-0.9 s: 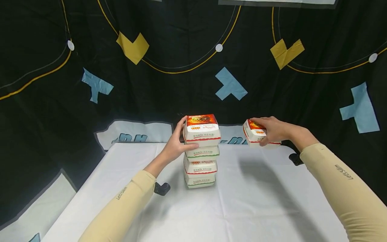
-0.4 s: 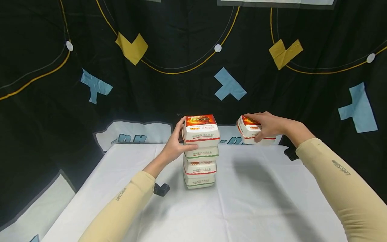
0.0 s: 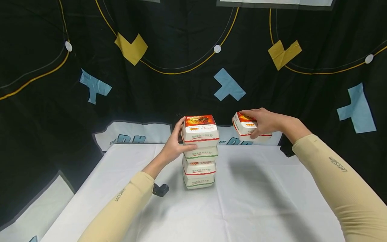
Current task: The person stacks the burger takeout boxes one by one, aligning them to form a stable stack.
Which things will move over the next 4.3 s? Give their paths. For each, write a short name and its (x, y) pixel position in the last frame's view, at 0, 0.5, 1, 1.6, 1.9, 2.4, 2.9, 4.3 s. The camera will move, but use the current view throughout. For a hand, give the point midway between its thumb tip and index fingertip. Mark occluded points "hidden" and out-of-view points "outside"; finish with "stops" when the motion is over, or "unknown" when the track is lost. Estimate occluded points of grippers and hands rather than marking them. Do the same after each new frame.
white burger box with red-orange printed lid: (252, 126) (247, 122) (244, 116) (239, 112) (235, 110) (230, 107) (221, 104) (205, 111)
right hand: (239, 125) (235, 120) (231, 115) (226, 110) (223, 108) (218, 103) (209, 102) (192, 108)

